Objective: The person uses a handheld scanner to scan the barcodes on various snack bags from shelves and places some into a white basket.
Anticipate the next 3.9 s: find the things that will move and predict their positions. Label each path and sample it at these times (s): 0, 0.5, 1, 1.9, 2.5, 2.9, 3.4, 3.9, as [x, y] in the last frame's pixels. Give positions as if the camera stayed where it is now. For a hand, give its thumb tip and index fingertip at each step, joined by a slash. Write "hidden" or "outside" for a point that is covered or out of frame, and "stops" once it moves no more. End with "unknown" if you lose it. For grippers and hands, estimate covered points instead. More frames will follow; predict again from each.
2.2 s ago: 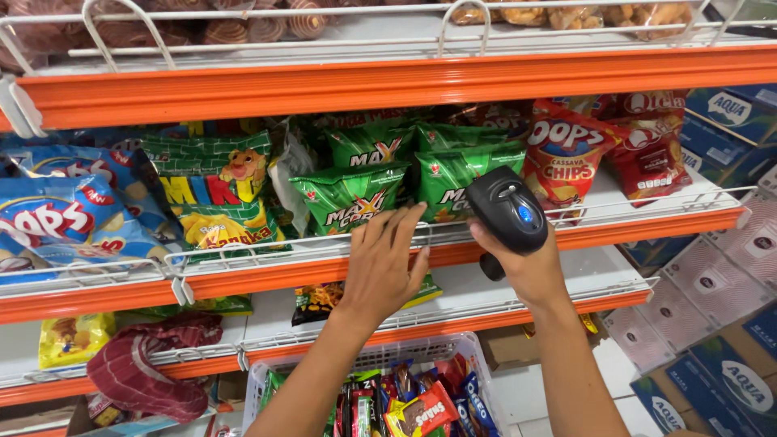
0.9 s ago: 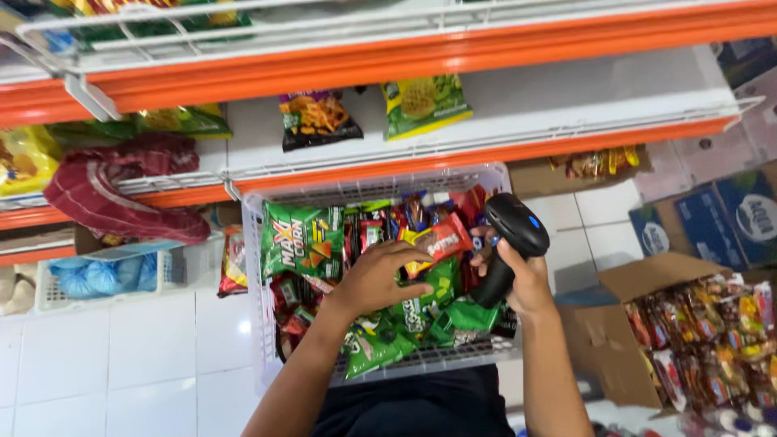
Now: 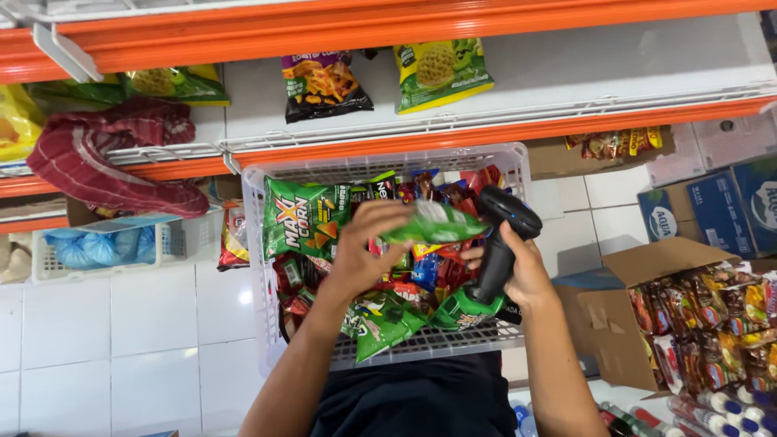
black handheld barcode scanner: [506, 221] [524, 218] [520, 218] [451, 256] [447, 265] [523, 220] [508, 211] [512, 223]
green Zakzaku snack bag: [431, 225] [444, 225] [437, 208] [417, 186] [413, 187] [420, 196] [441, 207] [456, 193]
left hand: [413, 244]/[413, 217] [412, 246]/[439, 236] [404, 235]/[390, 184] [411, 245]/[400, 186] [415, 246]/[399, 187] [405, 231]/[407, 201] [418, 239]/[416, 208] [436, 231]/[433, 193]
right hand: [506, 226]/[488, 217] [495, 238]/[504, 217] [482, 239]/[498, 215] [434, 280]/[439, 255] [428, 291]/[436, 269] [486, 236]/[494, 218] [462, 229]/[480, 197] [482, 234]/[494, 206]

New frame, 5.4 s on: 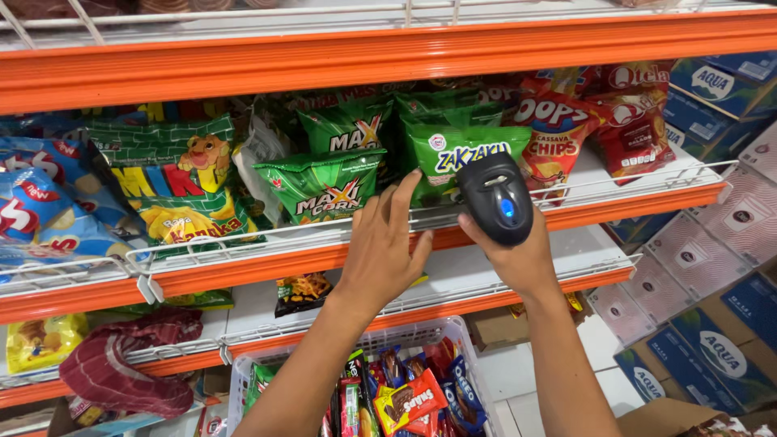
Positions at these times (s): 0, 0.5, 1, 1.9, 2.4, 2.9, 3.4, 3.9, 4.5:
black handheld barcode scanner: [495, 199] [469, 207] [481, 319] outside [400, 410] [407, 395] [400, 407] [387, 411] [381, 407]
green Zakzaku snack bag: [461, 155] [455, 165] [440, 173] stops
left hand: [429, 233]/[413, 173] [439, 242]/[414, 179] [386, 330]/[388, 307] outside outside/[319, 414] outside/[335, 430] outside/[325, 420] outside outside
right hand: [464, 219]/[475, 197] [446, 225]/[460, 190] [451, 334]/[464, 305] outside outside/[387, 410] [381, 425]/[392, 389] [371, 432]/[380, 408] [361, 433]/[368, 411] [356, 430]/[364, 402]

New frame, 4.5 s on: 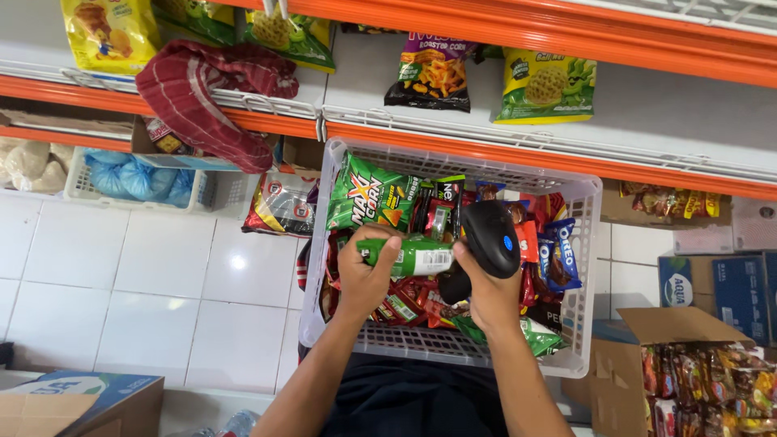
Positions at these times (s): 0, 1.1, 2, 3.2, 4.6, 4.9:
black handheld barcode scanner: [489, 240] [477, 248] [538, 237] outside outside outside
green Zakzaku snack bag: [409, 257] [398, 256] [462, 238] outside outside outside
left hand: [397, 242]/[391, 242] [389, 260]/[380, 261] [439, 255]/[426, 211] outside outside outside
right hand: [457, 253]/[470, 229] [454, 260]/[454, 247] [481, 260]/[507, 218] outside outside outside

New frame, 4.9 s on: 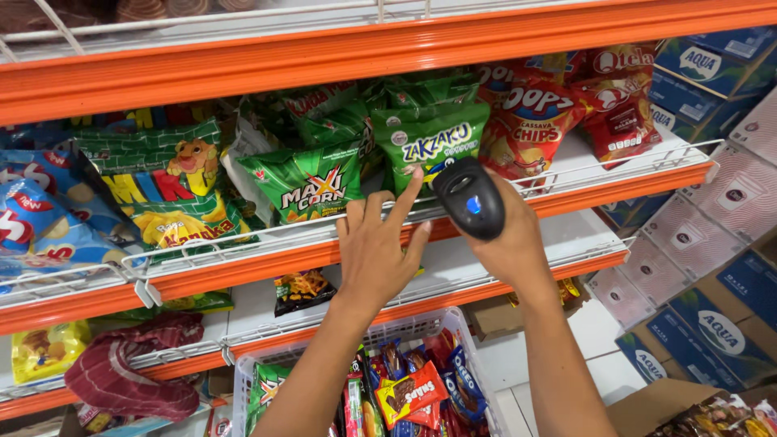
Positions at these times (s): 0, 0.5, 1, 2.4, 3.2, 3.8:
black handheld barcode scanner: [470, 199] [467, 242] [467, 387] [441, 377] [430, 380] [438, 387]
green Zakzaku snack bag: [431, 146] [451, 167] stops
green Maxi Corn snack bag: outside outside outside [379, 387] [363, 390] [347, 366]
left hand: [428, 227]/[417, 174] [427, 237]/[418, 187] outside/[425, 436] [324, 415]/[345, 385] [326, 394]/[294, 370] [356, 425]/[342, 384]
right hand: [454, 216]/[471, 174] [456, 259]/[468, 216] [450, 416]/[450, 392] [408, 406]/[421, 376] [407, 404]/[414, 370] [421, 399]/[417, 382]

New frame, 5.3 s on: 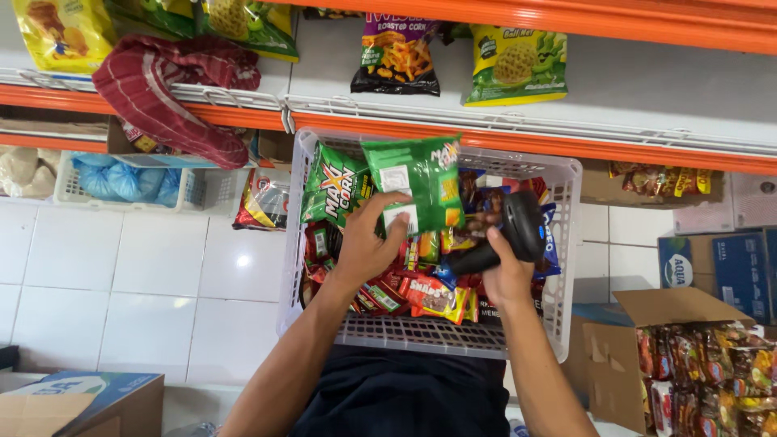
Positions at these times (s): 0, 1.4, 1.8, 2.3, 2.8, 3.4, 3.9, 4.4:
black handheld barcode scanner: [520, 227] [607, 166] outside outside outside outside [459, 203] [385, 260]
green Maxi Corn snack bag: [415, 185] [511, 168] outside outside outside outside stops
left hand: [406, 215]/[406, 199] [437, 137]/[443, 119] outside outside outside outside [317, 194]/[298, 158] [321, 236]/[303, 194]
right hand: [486, 236]/[489, 210] [543, 187]/[583, 142] outside outside outside [591, 15]/outside [428, 217]/[446, 197] [389, 274]/[392, 236]

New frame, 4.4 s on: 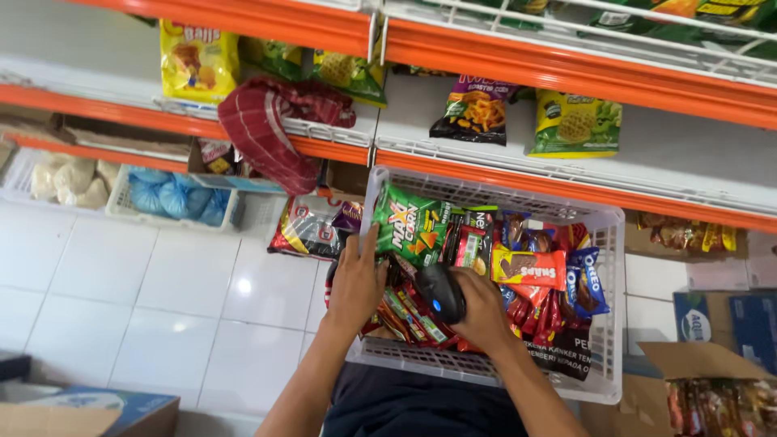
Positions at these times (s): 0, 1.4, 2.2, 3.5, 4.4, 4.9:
black handheld barcode scanner: [441, 293] [466, 285] [514, 262] [458, 273] [484, 226] [534, 237]
green Maxi Corn snack bag: [410, 225] [410, 225] [435, 226] [389, 221] [423, 265] [454, 230]
left hand: [385, 264]/[375, 224] [398, 265]/[388, 224] [412, 251]/[412, 224] [398, 242]/[377, 217] [413, 292]/[421, 280] [433, 260]/[417, 217]
right hand: [442, 307]/[450, 271] [464, 297]/[476, 266] [483, 271]/[499, 257] [439, 303]/[447, 285] [473, 255]/[469, 231] [483, 266]/[497, 229]

